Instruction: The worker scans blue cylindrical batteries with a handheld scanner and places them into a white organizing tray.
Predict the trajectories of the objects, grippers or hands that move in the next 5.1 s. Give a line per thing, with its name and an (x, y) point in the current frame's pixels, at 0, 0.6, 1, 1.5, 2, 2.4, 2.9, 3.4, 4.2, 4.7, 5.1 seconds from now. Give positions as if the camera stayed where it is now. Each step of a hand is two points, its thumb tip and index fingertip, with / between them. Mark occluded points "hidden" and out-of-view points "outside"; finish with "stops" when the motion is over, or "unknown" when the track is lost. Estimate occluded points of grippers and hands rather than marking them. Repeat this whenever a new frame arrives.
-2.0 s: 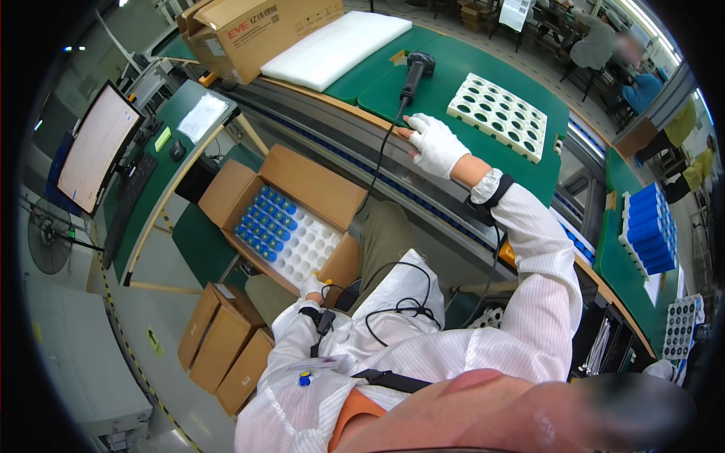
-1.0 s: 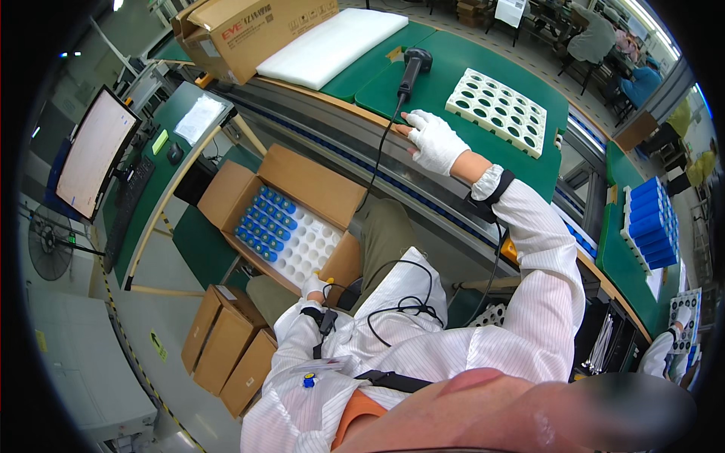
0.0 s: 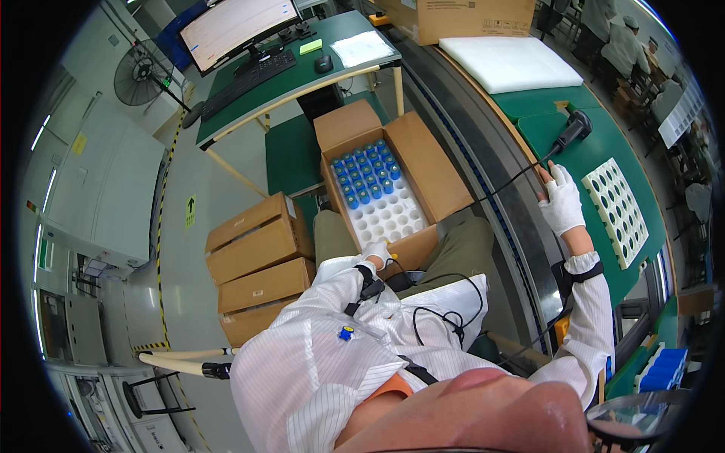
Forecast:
left hand: (398, 257)/(388, 247) (397, 256)/(386, 247) (396, 257)/(386, 247) (383, 253)/(382, 240) (388, 256)/(381, 244) (394, 256)/(385, 246) stops

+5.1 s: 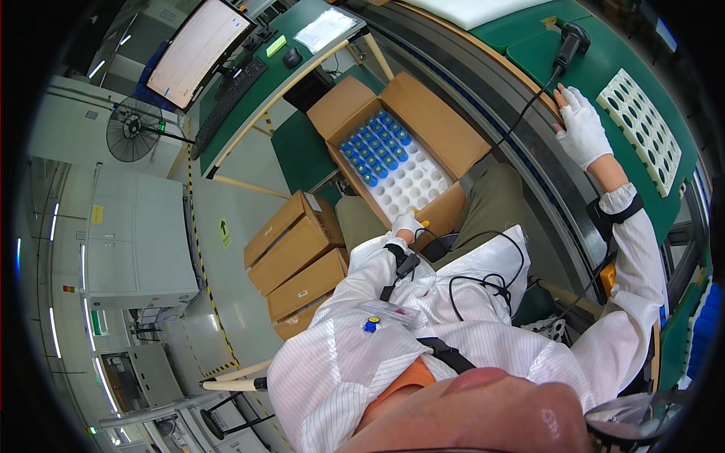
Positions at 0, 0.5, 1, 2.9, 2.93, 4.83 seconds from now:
left hand: (428, 223)/(416, 214) (429, 223)/(416, 213) (427, 225)/(416, 214) (428, 223)/(416, 215) (428, 223)/(416, 215) (414, 217)/(411, 215)

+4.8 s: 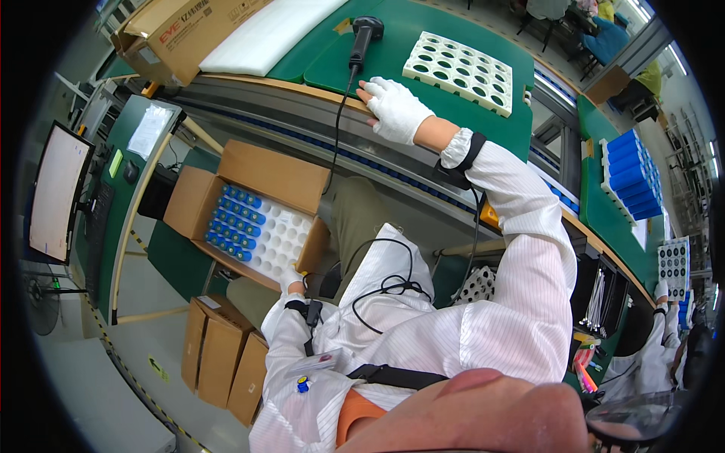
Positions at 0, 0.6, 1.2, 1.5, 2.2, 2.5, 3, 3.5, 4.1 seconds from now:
left hand: (299, 267)/(296, 267) (310, 270)/(297, 264) (309, 268)/(298, 264) (314, 263)/(301, 264) stops

